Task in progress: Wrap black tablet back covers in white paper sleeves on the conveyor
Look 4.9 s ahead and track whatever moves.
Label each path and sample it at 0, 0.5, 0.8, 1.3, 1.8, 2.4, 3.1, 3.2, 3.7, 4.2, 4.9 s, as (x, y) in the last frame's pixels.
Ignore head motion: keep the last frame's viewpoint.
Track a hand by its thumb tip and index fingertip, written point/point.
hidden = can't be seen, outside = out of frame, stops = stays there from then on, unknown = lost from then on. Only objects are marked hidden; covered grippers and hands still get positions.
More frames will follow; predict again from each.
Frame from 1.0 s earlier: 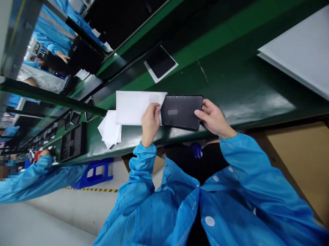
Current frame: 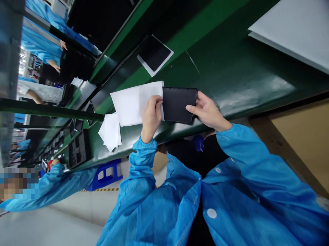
black tablet back cover: (176, 105) (182, 104) (176, 106) (184, 121) hidden hidden hidden hidden hidden hidden hidden
white paper sleeve: (137, 103) (157, 100) (151, 100) (167, 114) (198, 114) (213, 103) outside outside outside stops
black tablet back cover: (155, 53) (155, 53) (155, 53) (155, 53) (155, 53) (170, 36) (152, 41) (154, 45) (173, 112) (200, 114) (213, 117)
white paper sleeve: (155, 56) (155, 56) (155, 56) (155, 56) (155, 56) (171, 39) (155, 43) (158, 48) (177, 115) (150, 119) (163, 117)
left hand: (161, 100)/(162, 100) (172, 101)/(174, 103) (162, 100)/(163, 102) (180, 110)/(180, 113) (159, 88)/(156, 88) (167, 57)/(163, 55) (165, 48)/(162, 51) (170, 57)/(167, 60) (181, 130)/(185, 131) (156, 138)/(154, 134) (171, 135)/(170, 130)
right hand: (185, 107)/(183, 93) (191, 103)/(180, 101) (185, 106)/(177, 105) (179, 112)/(181, 109) (206, 107)/(215, 91) (246, 93)/(245, 91) outside outside (193, 121)/(197, 116) (224, 122)/(226, 110) (225, 129)/(226, 118)

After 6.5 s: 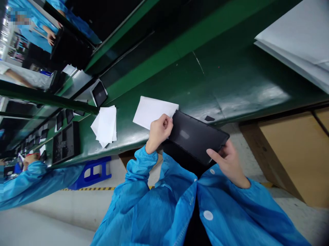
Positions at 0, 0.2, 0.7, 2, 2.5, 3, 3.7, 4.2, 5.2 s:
white paper sleeve: (155, 115) (164, 114) (182, 122) (312, 42) stops
black tablet back cover: (99, 94) (99, 94) (99, 94) (99, 94) (99, 94) (120, 99) (171, 111) (211, 121) (212, 123)
white paper sleeve: (99, 92) (99, 92) (99, 92) (99, 92) (99, 92) (113, 96) (157, 106) (162, 112) (154, 122)
left hand: (171, 120)/(169, 125) (180, 127)/(176, 132) (206, 146)/(200, 151) (133, 109)/(131, 107) (109, 95)/(103, 98) unknown
right hand: (205, 148)/(210, 137) (196, 148)/(200, 138) (193, 146)/(195, 137) unknown

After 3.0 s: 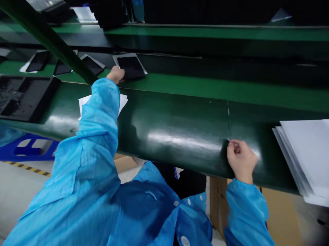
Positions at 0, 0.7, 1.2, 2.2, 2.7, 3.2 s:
black tablet back cover: (148, 97) (205, 151) (222, 171) (220, 172) (220, 175) (196, 180)
white paper sleeve: (144, 91) (204, 145) (187, 141) (181, 151) (179, 153) (176, 151)
right hand: (230, 144)/(228, 142) (199, 159)/(195, 146) (225, 184)/(220, 174) (221, 188)/(222, 175) (224, 195)/(225, 182) (198, 198)/(200, 183)

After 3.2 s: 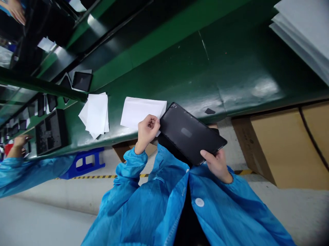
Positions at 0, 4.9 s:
white paper sleeve: (143, 115) (165, 106)

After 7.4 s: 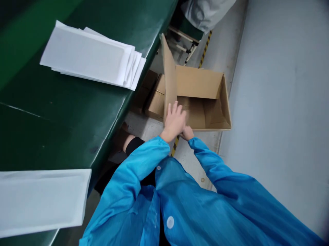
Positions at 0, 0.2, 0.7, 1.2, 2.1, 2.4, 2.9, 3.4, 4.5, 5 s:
white paper sleeve: (40, 202) (40, 202) (40, 202) (40, 202) (40, 202) (40, 202) (40, 202) (40, 202) (17, 242) (22, 218)
open cardboard box: (195, 98) (201, 101) (201, 112) (192, 123) (184, 126) (178, 106) (172, 96) (174, 94) (104, 170) (104, 170)
left hand: (182, 122)/(183, 116) (175, 125)/(173, 112) (169, 133)/(166, 124) (156, 138)/(155, 128) (159, 136)/(157, 131) (153, 128)/(148, 123) (159, 114)/(147, 109) (152, 109)/(146, 107) (59, 232)/(46, 225) (28, 238)/(35, 223)
right hand: (175, 133)/(176, 129) (177, 137)/(175, 136) (170, 148)/(167, 146) (187, 118)/(190, 113) (189, 96)/(194, 95) (186, 73)/(188, 71) (161, 105)/(163, 105) (172, 119)/(175, 119) (54, 209)/(38, 206) (26, 194)/outside

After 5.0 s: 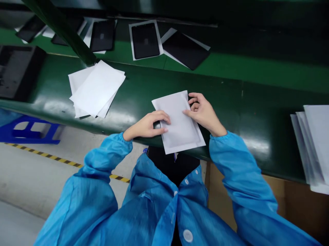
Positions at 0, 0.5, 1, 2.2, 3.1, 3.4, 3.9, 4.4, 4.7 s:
white paper sleeve: (178, 122) (228, 110) (231, 108) (240, 107) outside stops
black tablet back cover: (186, 50) (191, 49) (191, 49) (206, 60) (198, 121) (196, 136) (205, 153) (225, 168) (234, 170)
white paper sleeve: (184, 47) (190, 45) (189, 45) (199, 62) (193, 108) (192, 121) (192, 121) (187, 119) (189, 117)
left hand: (169, 131)/(170, 127) (191, 66)/(189, 62) (183, 60)/(184, 58) (208, 69)/(211, 67) (190, 130)/(191, 133) (185, 141)/(189, 144) (181, 151)/(182, 141) (183, 131)/(184, 118) (194, 140)/(200, 134)
right hand: (183, 113)/(186, 98) (242, 105)/(251, 92) (249, 105)/(257, 94) (267, 97)/(279, 95) outside (219, 157)/(221, 163) (218, 170)/(212, 159) (253, 190)/(236, 174) (269, 203)/(246, 177)

